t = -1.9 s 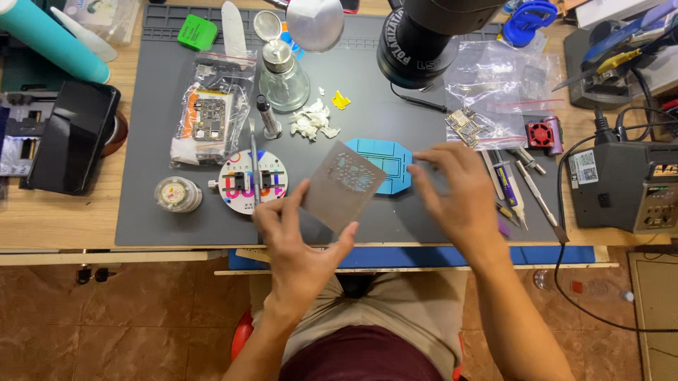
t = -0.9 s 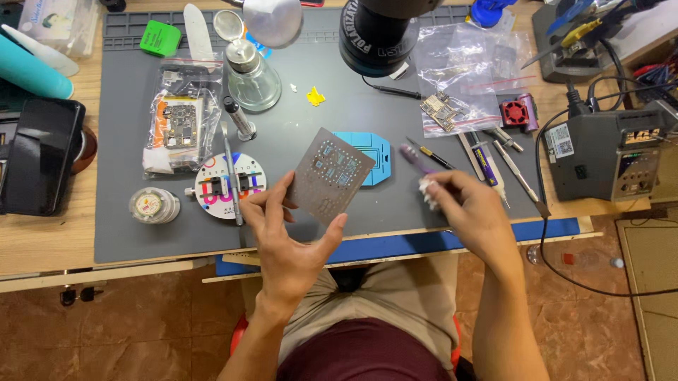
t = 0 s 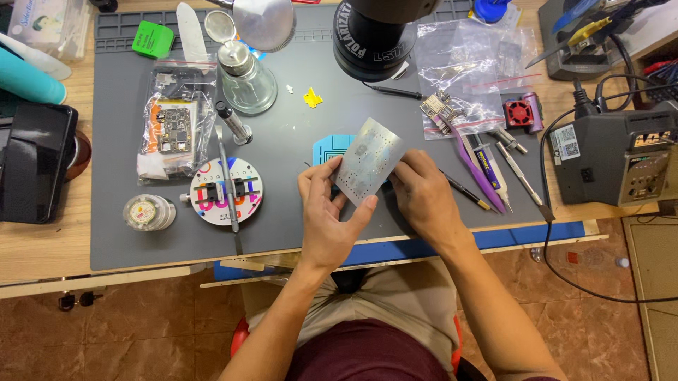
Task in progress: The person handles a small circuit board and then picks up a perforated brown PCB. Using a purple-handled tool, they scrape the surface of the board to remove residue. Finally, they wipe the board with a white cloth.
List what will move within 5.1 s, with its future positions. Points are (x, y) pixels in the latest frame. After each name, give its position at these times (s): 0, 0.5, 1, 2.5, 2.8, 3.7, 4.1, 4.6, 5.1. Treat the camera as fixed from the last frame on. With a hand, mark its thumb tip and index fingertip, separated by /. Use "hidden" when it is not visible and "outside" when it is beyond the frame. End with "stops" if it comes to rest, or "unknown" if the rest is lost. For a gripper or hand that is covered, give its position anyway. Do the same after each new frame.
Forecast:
perforated metal stencil plate: (370, 161) (369, 163) (366, 164) (379, 178) (379, 179) (374, 180) stops
crumpled white cloth: hidden hidden (374, 197) (431, 187) (428, 183) (384, 170) (397, 162) (392, 167) (376, 171)
left hand: (378, 200)/(342, 160) (376, 200)/(344, 162) (372, 202)/(340, 162) (384, 211)/(348, 171) stops
right hand: (393, 169)/(388, 171) (382, 191)/(379, 192) (383, 189)/(379, 191) (435, 171)/(426, 167) (426, 175)/(428, 164) (385, 168)/(388, 167) (396, 160)/(399, 159) (390, 166)/(392, 163) (379, 171)/(379, 167)

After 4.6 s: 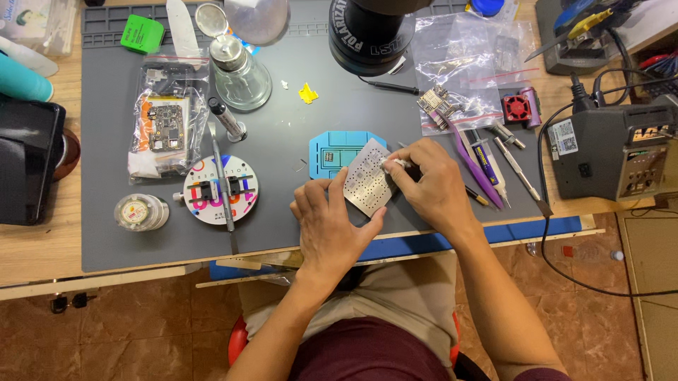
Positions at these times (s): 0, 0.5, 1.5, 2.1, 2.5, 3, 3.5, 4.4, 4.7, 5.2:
perforated metal stencil plate: (372, 178) (369, 177) (368, 178) (365, 180) (368, 179) (369, 178) (363, 181) (382, 172) (376, 189) (416, 173)
crumpled white cloth: (389, 163) (373, 168) (371, 168) (356, 169) (367, 165) (382, 165) (359, 172) (440, 151) stops
left hand: (381, 209)/(346, 173) (380, 210)/(345, 172) (379, 209)/(346, 173) (381, 211)/(344, 174) (380, 211)/(345, 173) (380, 210)/(345, 172) (380, 212)/(345, 173) (393, 214)/(341, 168) (399, 214)/(378, 184) (321, 170)/(343, 211)
right hand: (387, 162)/(389, 160) (376, 168)/(376, 163) (375, 169)/(378, 166) (359, 169)/(362, 167) (372, 163)/(374, 161) (383, 166)/(386, 165) (362, 173)/(364, 169) (409, 195)/(407, 192) (394, 198)/(394, 206) (440, 184)/(432, 190)

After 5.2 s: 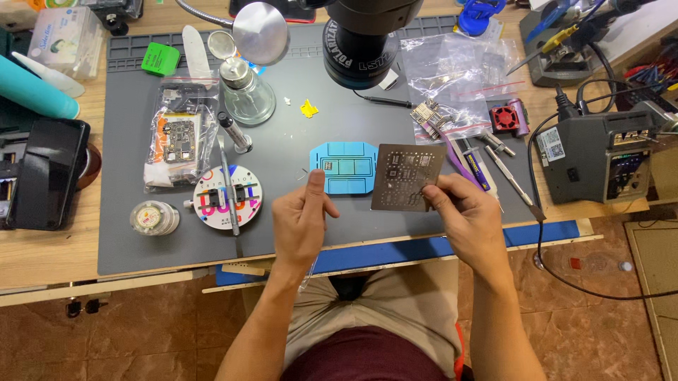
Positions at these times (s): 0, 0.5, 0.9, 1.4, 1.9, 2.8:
perforated metal stencil plate: (407, 178) (390, 191) (401, 180) (378, 193) (380, 204) (376, 213)
left hand: (317, 175)/(338, 214) (370, 190)/(367, 191) (330, 176)/(346, 201) (391, 201)/(391, 197) (345, 169)/(342, 166) (375, 193)/(365, 198)
right hand: (429, 188)/(423, 193) (410, 195)/(404, 198) (423, 188)/(417, 192) (400, 201)/(400, 201) (403, 207)/(401, 211) (398, 215)/(395, 217)

